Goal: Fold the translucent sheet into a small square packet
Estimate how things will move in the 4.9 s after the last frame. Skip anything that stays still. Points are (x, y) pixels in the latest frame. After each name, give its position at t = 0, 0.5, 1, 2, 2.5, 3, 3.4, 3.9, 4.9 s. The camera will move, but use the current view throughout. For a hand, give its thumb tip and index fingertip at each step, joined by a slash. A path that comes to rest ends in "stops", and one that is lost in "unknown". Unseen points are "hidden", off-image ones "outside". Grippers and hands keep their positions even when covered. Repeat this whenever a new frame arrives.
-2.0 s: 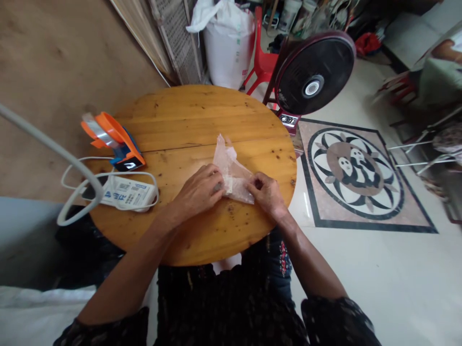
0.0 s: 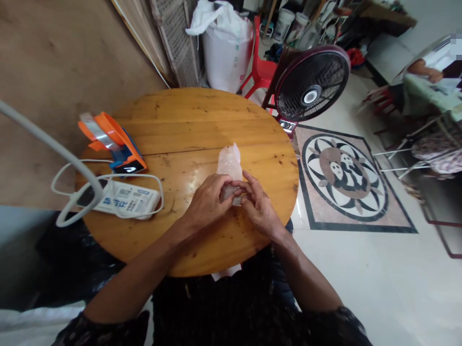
left hand: (234, 194)/(234, 184) (228, 194)/(231, 193) (228, 195)/(230, 192) (229, 194)/(231, 191) (229, 194)/(232, 191) (228, 195)/(231, 193) (229, 194)/(232, 191) (229, 193)/(232, 191) (228, 189)/(225, 188)
right hand: (241, 199)/(243, 171) (243, 194)/(244, 172) (232, 162)/(241, 164) (234, 169)/(232, 171) (240, 156)/(244, 154) (236, 158)/(240, 160) (236, 152)/(239, 155) (235, 152)/(236, 147) (236, 169)/(239, 160)

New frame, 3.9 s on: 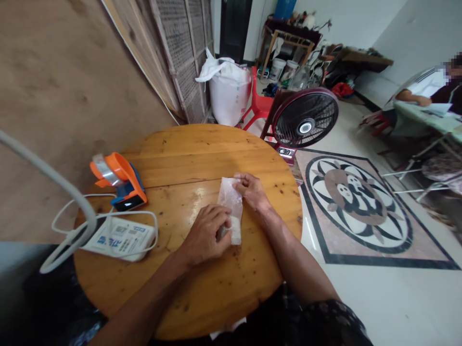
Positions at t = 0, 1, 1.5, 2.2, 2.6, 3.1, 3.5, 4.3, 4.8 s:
translucent pinkish-white sheet: (232, 207) (229, 212) (230, 223) (229, 230) (226, 232) (226, 236) (227, 218) stops
left hand: (227, 230)/(229, 228) (226, 225)/(223, 224) (224, 225)/(223, 206) (230, 227)/(226, 227) (216, 248)/(227, 231) (221, 240)/(230, 231) (223, 227)/(227, 216) (227, 224)/(222, 208) (226, 226)/(221, 214)
right hand: (233, 185)/(235, 179) (231, 207)/(236, 196) (235, 227)/(236, 213) (236, 237)/(232, 231) (237, 240)/(230, 235) (238, 248)/(226, 240) (229, 239)/(236, 203) (228, 219)/(234, 189) (232, 207)/(234, 195)

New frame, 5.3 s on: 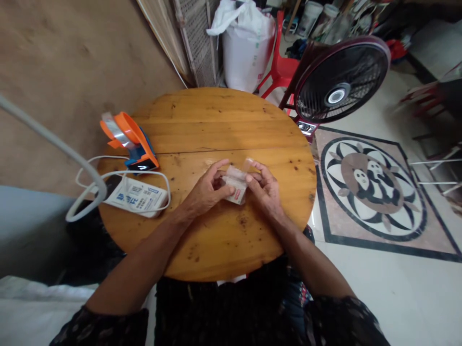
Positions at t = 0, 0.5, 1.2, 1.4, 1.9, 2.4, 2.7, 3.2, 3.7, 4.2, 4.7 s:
translucent pinkish-white sheet: (235, 185) (234, 184) (233, 185) (232, 185) (232, 183) (232, 184) (232, 184) (229, 182) (226, 182) (224, 181) (222, 178)
left hand: (235, 188)/(229, 162) (235, 188)/(229, 162) (235, 186)/(228, 160) (235, 186)/(228, 160) (233, 184)/(228, 162) (234, 186)/(231, 164) (234, 185)/(232, 165) (234, 183)/(231, 165) (230, 177)/(228, 169) (225, 176)/(228, 169) (221, 172)/(225, 167)
right hand: (247, 179)/(249, 163) (237, 189)/(246, 163) (238, 184)/(250, 161) (241, 183)/(251, 159) (240, 171)/(240, 167) (239, 173)/(239, 165) (241, 171)/(240, 171) (236, 176)/(234, 180) (231, 180)/(228, 182) (232, 181)/(228, 183) (233, 193)/(221, 187)

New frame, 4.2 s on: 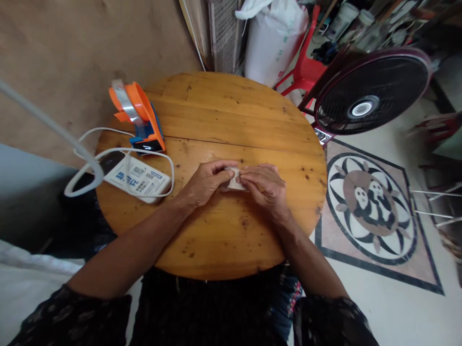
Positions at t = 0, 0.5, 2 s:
translucent pinkish-white sheet: (235, 179) (233, 175) (243, 170)
left hand: (237, 173)/(240, 166) (234, 168)/(237, 163) (233, 179)/(234, 152)
right hand: (244, 181)/(240, 182) (242, 193)/(232, 185) (249, 185)/(256, 152)

